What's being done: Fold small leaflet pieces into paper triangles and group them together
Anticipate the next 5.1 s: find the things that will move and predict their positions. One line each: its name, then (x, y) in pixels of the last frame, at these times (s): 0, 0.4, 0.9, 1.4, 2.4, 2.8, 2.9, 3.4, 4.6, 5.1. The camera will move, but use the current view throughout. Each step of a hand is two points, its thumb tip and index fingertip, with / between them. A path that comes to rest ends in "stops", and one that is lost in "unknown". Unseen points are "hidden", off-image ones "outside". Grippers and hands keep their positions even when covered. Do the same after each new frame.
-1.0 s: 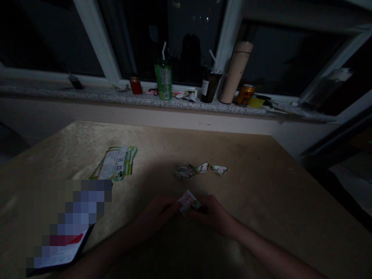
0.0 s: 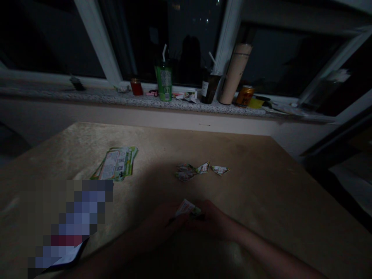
left hand: (187, 214)/(190, 220) (189, 219)/(188, 226) (191, 225)/(189, 231) (190, 226)/(199, 222) (188, 220)/(195, 220) (188, 218)/(193, 224) (187, 216)/(189, 226) (187, 215)/(189, 226) (179, 201)/(178, 210) (177, 203)/(181, 202)
right hand: (185, 229)/(186, 229) (189, 209)/(197, 226) (190, 206)/(186, 214) (190, 205)/(182, 216) (186, 215)/(184, 223) (186, 214)/(187, 225) (189, 210)/(187, 227) (190, 206)/(184, 221) (189, 209)/(186, 200) (190, 210)/(187, 207)

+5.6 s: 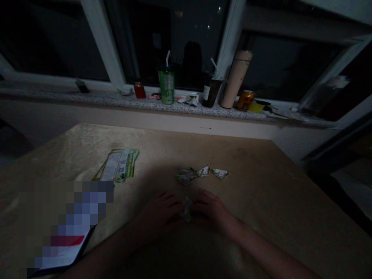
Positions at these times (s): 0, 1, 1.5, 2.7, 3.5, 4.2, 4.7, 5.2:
folded white and green leaflet piece: (187, 208) (187, 214) (188, 215) (191, 217) (186, 210) (191, 213) (191, 216) (192, 212)
left hand: (181, 220)/(187, 214) (181, 222)/(183, 217) (183, 221)/(184, 220) (182, 229)/(190, 218) (190, 260)/(191, 223) (192, 257)/(192, 217) (190, 260)/(192, 215) (197, 263)/(195, 214)
right hand: (189, 221)/(187, 212) (189, 229)/(190, 223) (190, 219)/(192, 217) (190, 205)/(193, 208) (193, 204)/(193, 209) (193, 203)/(193, 209) (192, 205)/(193, 210) (198, 210)/(204, 215)

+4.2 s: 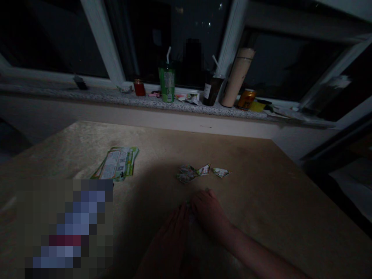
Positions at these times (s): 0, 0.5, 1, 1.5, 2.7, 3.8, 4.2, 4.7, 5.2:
left hand: (191, 255)/(191, 215) (189, 258)/(192, 214) (197, 261)/(195, 213) (199, 257)/(196, 213) (198, 258)/(196, 213) (192, 261)/(191, 211) outside/(191, 211) (193, 271)/(193, 212) (185, 225)/(192, 205)
right hand: (192, 202)/(192, 207) (192, 204)/(192, 208) (198, 209)/(204, 214) (197, 211)/(201, 207) (196, 212)/(202, 210) (196, 212)/(200, 208) (196, 212)/(200, 210) (197, 208)/(199, 209) (198, 218)/(192, 206)

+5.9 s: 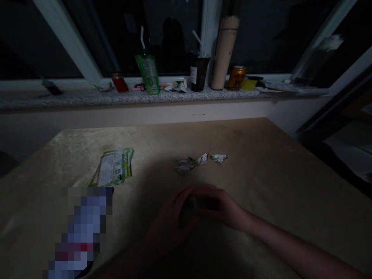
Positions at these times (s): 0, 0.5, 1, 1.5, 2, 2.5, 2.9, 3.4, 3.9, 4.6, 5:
folded white and green leaflet piece: (192, 206) (191, 204) (193, 207) (196, 209) (194, 205) (193, 200) (192, 200) (192, 201) (189, 199) stops
left hand: (192, 215)/(194, 190) (186, 201)/(195, 193) (186, 201)/(194, 199) (187, 220)/(198, 202) (189, 213)/(194, 207) (189, 205)/(192, 205) (187, 201)/(189, 204) (185, 204)/(190, 201) (206, 249)/(199, 209) (201, 251)/(195, 205) (206, 247)/(196, 203)
right hand: (196, 213)/(190, 196) (197, 217)/(191, 207) (199, 214)/(189, 200) (204, 211)/(194, 207) (199, 213)/(199, 212) (196, 205)/(201, 209) (193, 200)/(197, 201) (199, 201)/(199, 202) (198, 199)/(199, 200) (197, 199)/(198, 200) (199, 197)/(198, 199)

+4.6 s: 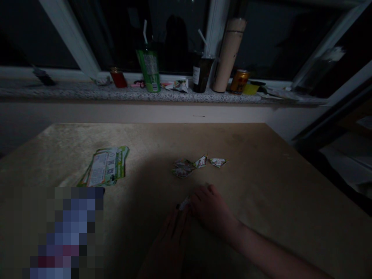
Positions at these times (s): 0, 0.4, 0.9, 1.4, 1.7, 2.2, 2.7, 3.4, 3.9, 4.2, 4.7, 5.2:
folded white and green leaflet piece: (185, 205) (187, 203) (187, 202) (191, 205) (190, 204) (192, 205) (192, 205) (192, 204) (188, 205) (187, 205) (185, 202) (185, 202)
left hand: (194, 261)/(191, 212) (200, 257)/(192, 210) (196, 254)/(193, 209) (201, 272)/(194, 210) (201, 269)/(195, 211) (195, 263)/(196, 211) (195, 268)/(195, 211) (197, 266)/(195, 210) (193, 273)/(194, 211) (198, 273)/(185, 209) (194, 257)/(186, 212) (200, 268)/(191, 214)
right hand: (192, 205)/(194, 205) (195, 202)/(194, 205) (194, 203)/(193, 205) (200, 207)/(192, 182) (198, 208)/(190, 180) (199, 207)/(201, 206) (202, 205)/(203, 200) (197, 206)/(196, 203) (199, 209)/(185, 201) (194, 210)/(188, 201) (191, 224)/(183, 209) (198, 229)/(184, 208)

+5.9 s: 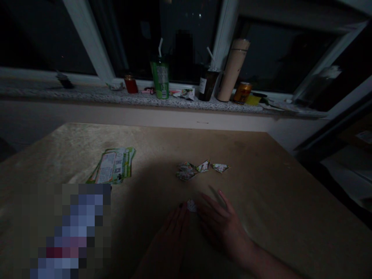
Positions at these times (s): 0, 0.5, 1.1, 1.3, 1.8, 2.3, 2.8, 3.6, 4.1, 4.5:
folded white and green leaflet piece: (191, 206) (192, 207) (190, 207) (190, 207) (192, 208) (197, 211) (197, 210) (197, 212) stops
left hand: (199, 274)/(192, 214) (198, 266)/(191, 216) (193, 264)/(182, 215) (191, 265)/(181, 216) (187, 216)/(196, 199) (195, 215)/(199, 205) (195, 213)/(197, 205) (196, 218)/(199, 211) (192, 216)/(198, 209) (192, 220)/(200, 208)
right hand: (205, 220)/(192, 213) (206, 217)/(197, 213) (206, 217)/(196, 213) (206, 217)/(196, 214) (205, 217)/(196, 214) (203, 212)/(200, 199) (198, 225)/(201, 211) (195, 222)/(199, 211) (198, 218)/(200, 211) (200, 219)/(194, 206)

